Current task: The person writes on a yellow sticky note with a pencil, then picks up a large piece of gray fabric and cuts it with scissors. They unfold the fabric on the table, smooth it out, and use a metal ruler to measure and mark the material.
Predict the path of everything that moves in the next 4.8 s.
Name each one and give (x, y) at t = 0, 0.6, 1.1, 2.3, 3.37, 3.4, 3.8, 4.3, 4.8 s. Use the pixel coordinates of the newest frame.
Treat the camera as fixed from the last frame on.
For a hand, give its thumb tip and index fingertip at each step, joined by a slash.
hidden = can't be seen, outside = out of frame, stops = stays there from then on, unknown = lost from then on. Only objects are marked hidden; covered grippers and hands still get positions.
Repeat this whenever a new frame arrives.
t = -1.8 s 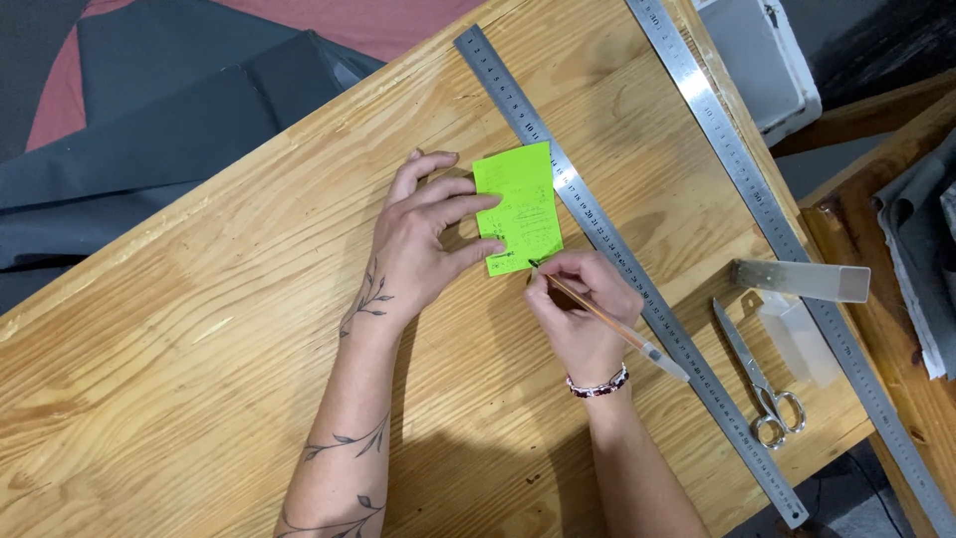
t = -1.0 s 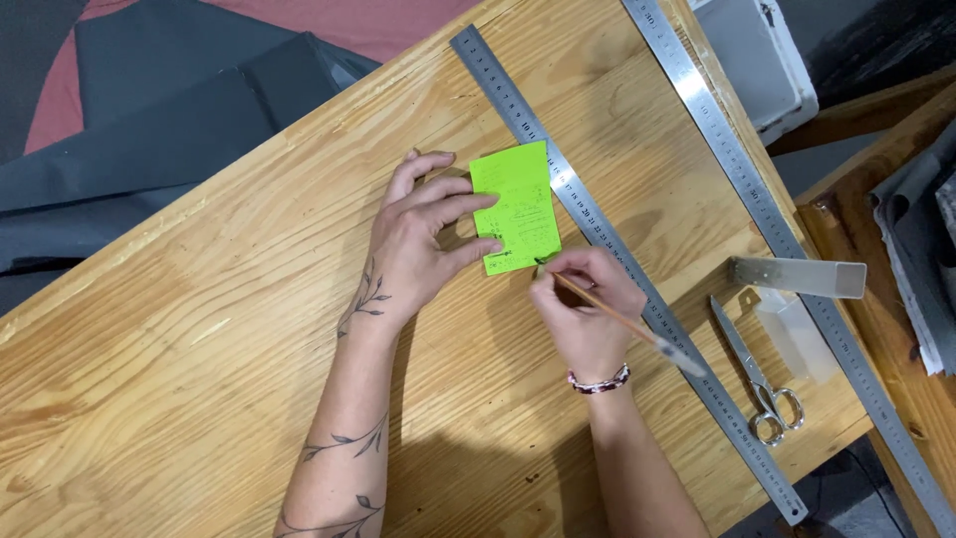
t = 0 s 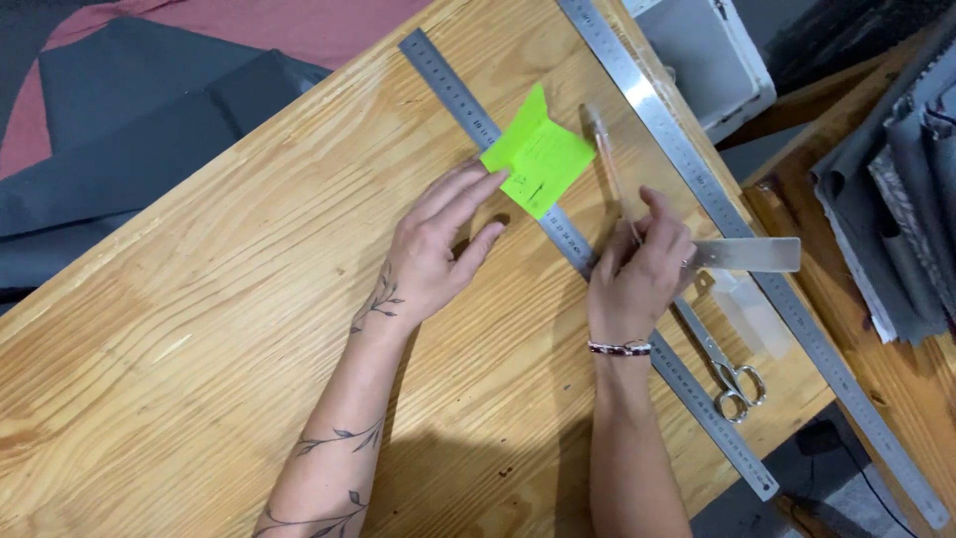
neon yellow-green sticky note: (538, 155) (536, 119) stops
shorter steel ruler: (589, 265) (588, 263) (614, 217) stops
large gray fabric sheet: (134, 164) (134, 164) (134, 164) (134, 164) (153, 220) (141, 217) outside outside outside
left hand: (497, 225)/(506, 174) (489, 212)/(483, 145) (437, 191)/(446, 170) outside outside outside outside outside outside
right hand: (625, 224)/(646, 193) (499, 243)/(530, 188) (473, 262)/(468, 258) outside outside outside unknown

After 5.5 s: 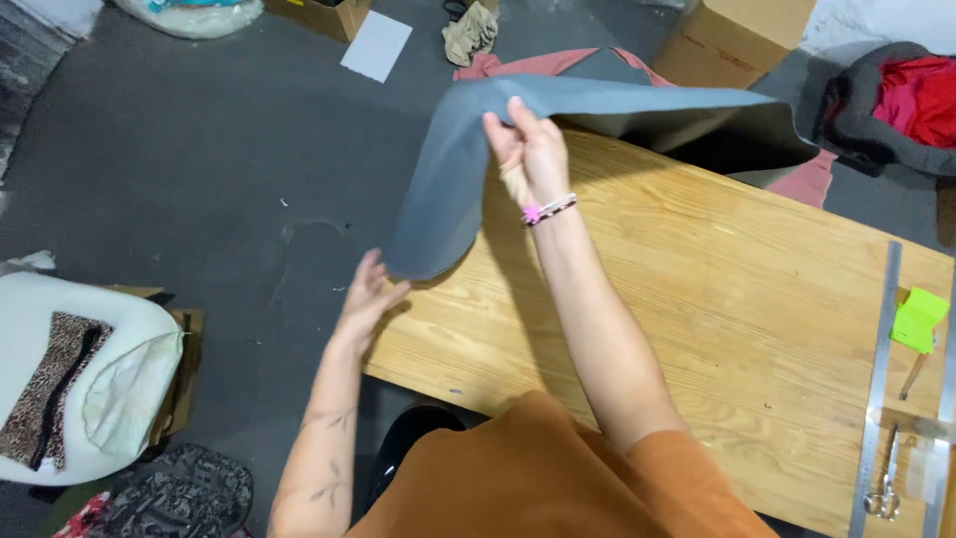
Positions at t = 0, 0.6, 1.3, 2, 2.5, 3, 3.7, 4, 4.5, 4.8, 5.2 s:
large gray fabric sheet: (523, 108) (514, 126) (513, 163) (552, 197) (560, 196) (546, 203) (520, 185) (512, 182) (496, 195) stops
silver metal scissors: (889, 481) (889, 481) (889, 481) (889, 481) (891, 471) (800, 402) (550, 284) (527, 287) (515, 299) (509, 304) (506, 303)
narrow gray fabric strip: hidden hidden (395, 301) (457, 344) (485, 337) (469, 350) (479, 366) (484, 363) (487, 372) stops
left hand: (416, 283)/(374, 252) (386, 177)/(388, 146) (450, 260)/(450, 219) (489, 323)/(478, 300) (521, 332)/(499, 313) (506, 338)/(455, 333) (505, 337)/(499, 348) (504, 341)/(501, 345) (499, 341)/(497, 342) (496, 344)/(494, 343) (489, 347)/(489, 348)
right hand: (512, 98)/(524, 118) (454, 210)/(445, 176) (441, 320)/(455, 321) (776, 399)/(775, 399) (847, 479)/(872, 479) (799, 399)/(799, 402) (565, 300)/(571, 277) (541, 299)/(546, 279) (535, 303)/(541, 289) (526, 308)/(534, 294) (526, 309)/(528, 297)

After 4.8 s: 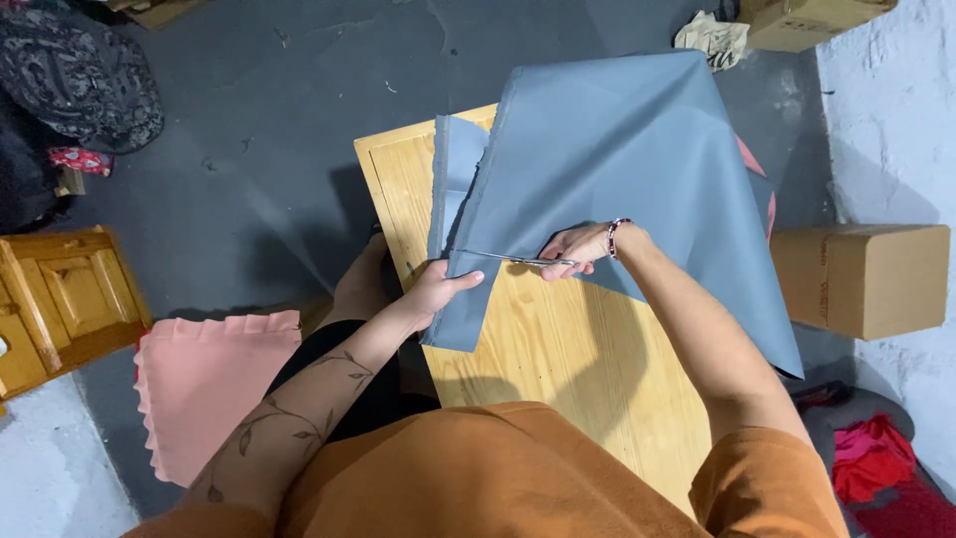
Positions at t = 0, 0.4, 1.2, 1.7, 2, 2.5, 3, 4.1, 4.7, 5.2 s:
large gray fabric sheet: (627, 172) (623, 173) (617, 176) (626, 180) (630, 182) (639, 199) (640, 208) stops
silver metal scissors: (526, 260) (526, 257) (516, 266) (496, 262) (499, 270) (514, 295) (495, 299) (477, 288) (473, 276) (532, 284)
narrow gray fabric strip: (448, 284) (447, 282) (440, 285) (439, 285) (434, 286) (443, 290) (437, 305) (425, 300) (423, 295) (422, 304)
left hand: (482, 274)/(479, 272) (471, 269)/(467, 270) (473, 272)/(467, 274) (466, 275)/(452, 256) (455, 264)/(470, 221) (465, 215)/(470, 227) (461, 263)/(474, 236) (444, 275)/(472, 230) (438, 272)/(470, 229) (445, 288)/(470, 236)
right hand: (537, 279)/(550, 276) (536, 279)/(547, 272) (533, 290)/(542, 285) (505, 291)/(524, 284) (501, 296)/(522, 291) (506, 324)/(528, 327) (486, 328)/(501, 344) (471, 318)/(481, 339) (463, 303)/(476, 325) (506, 304)/(523, 321)

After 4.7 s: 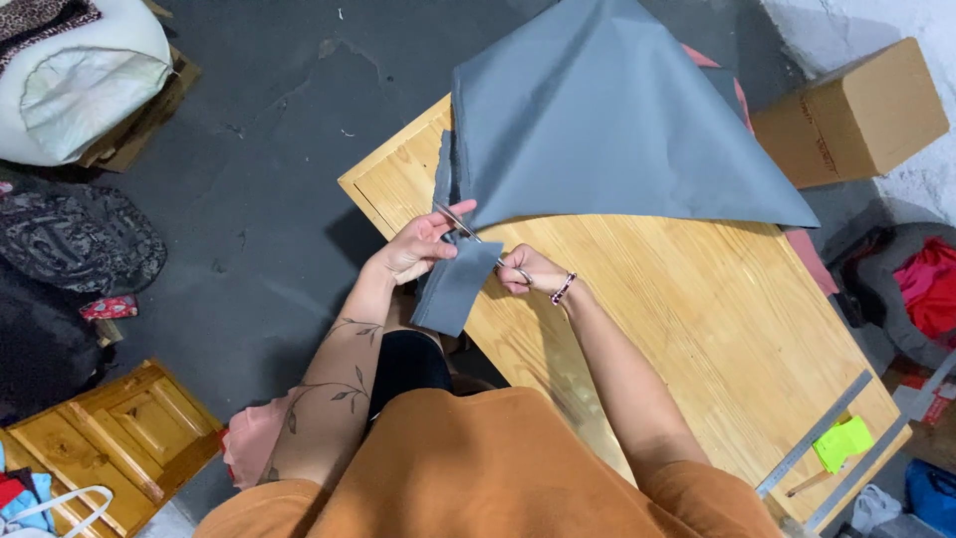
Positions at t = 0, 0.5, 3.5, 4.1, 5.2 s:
silver metal scissors: (490, 251) (544, 239) stops
left hand: (458, 254)/(470, 207) (469, 268)/(473, 216) (465, 212)/(458, 200) (401, 171)/(395, 163) (661, 214)/(645, 223)
right hand: (490, 277)/(510, 291) (529, 265)/(550, 274) (797, 363)/(794, 358) (743, 192)/(737, 227) (673, 238)/(668, 242)

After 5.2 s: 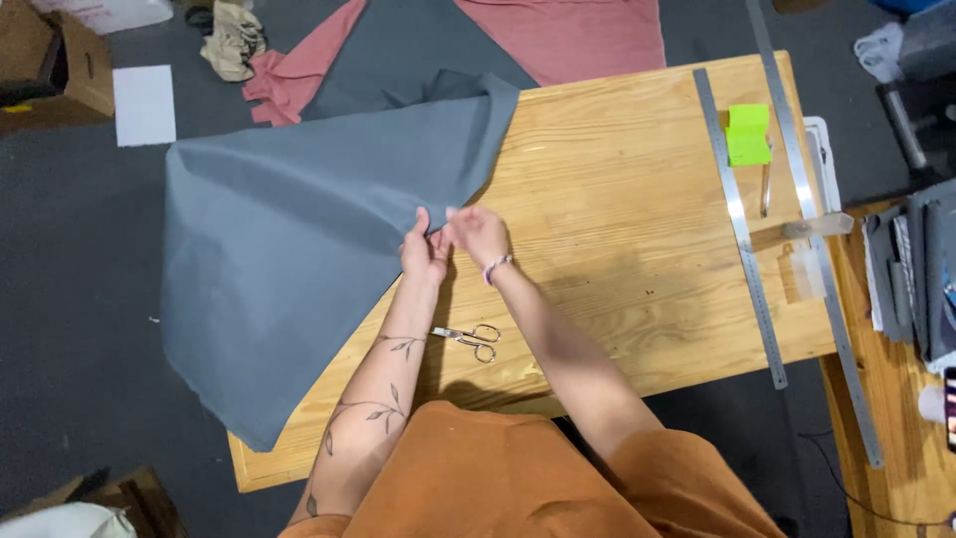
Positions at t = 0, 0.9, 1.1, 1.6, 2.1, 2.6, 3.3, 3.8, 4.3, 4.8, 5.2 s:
large gray fabric sheet: (299, 232) (348, 205) (340, 214) (320, 212) (285, 190) (288, 74) (300, 118) (373, 188) (420, 219) (424, 217) (421, 225)
silver metal scissors: (460, 338) (774, 293) stops
left hand: (425, 207)/(429, 220) (419, 203)/(420, 221) (416, 200)/(417, 217) (403, 193)/(409, 212) (351, 62)/(361, 90) outside/(133, 35) outside (26, 325)/(34, 323) (191, 354)/(227, 353) (243, 326)/(236, 337) (236, 333)/(229, 343)
right hand: (446, 218)/(449, 220) (762, 299)/(772, 298) (758, 295)/(766, 294) (672, 247)/(667, 235) (458, 103)/(437, 98) (528, 39)/(495, 63) (616, 16)/(597, 23) (629, 167)/(630, 196) (592, 273)/(606, 301) (588, 290)/(603, 294) (656, 265)/(667, 288)

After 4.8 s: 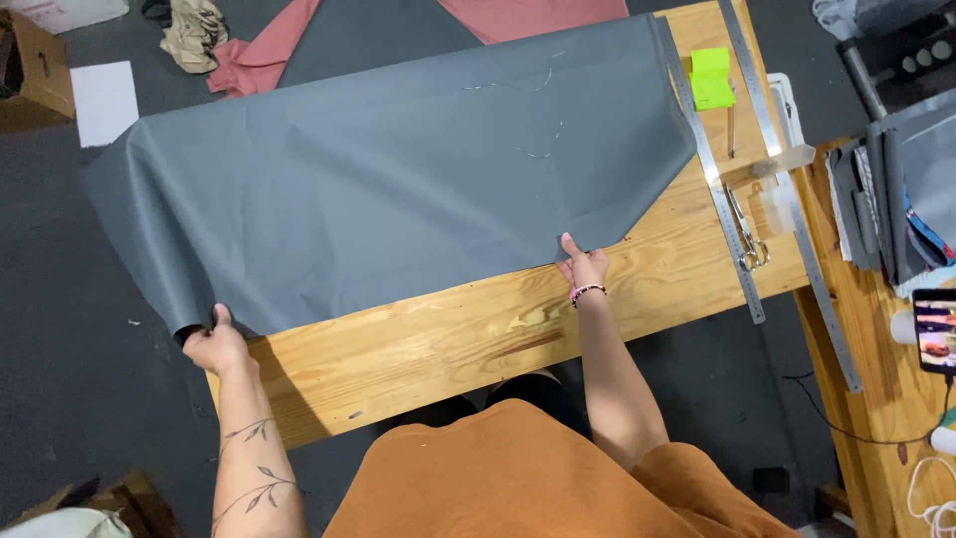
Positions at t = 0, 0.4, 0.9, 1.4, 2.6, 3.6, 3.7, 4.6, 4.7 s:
large gray fabric sheet: (396, 179) (393, 184) (391, 221) (408, 224) (476, 193) (461, 197) stops
loose white thread: (538, 102) (538, 102) (538, 102) (538, 102) (577, 141) (572, 170) (579, 170) (598, 229) (602, 228)
left hand: (221, 304)/(215, 316) (213, 307)/(207, 320) (249, 393)/(249, 393) (256, 403)/(256, 407) (603, 207)/(574, 147) (563, 187)/(562, 184) (566, 186)/(562, 185) (560, 212)/(572, 213) (556, 209)/(572, 211)
right hand: (564, 241)/(580, 246) (629, 213)/(641, 234) (656, 292)/(663, 324) (696, 274)/(699, 293) (670, 284)/(684, 286) (572, 209)/(577, 186) (574, 207)/(579, 189) (607, 224)/(604, 219) (606, 226)/(601, 220)

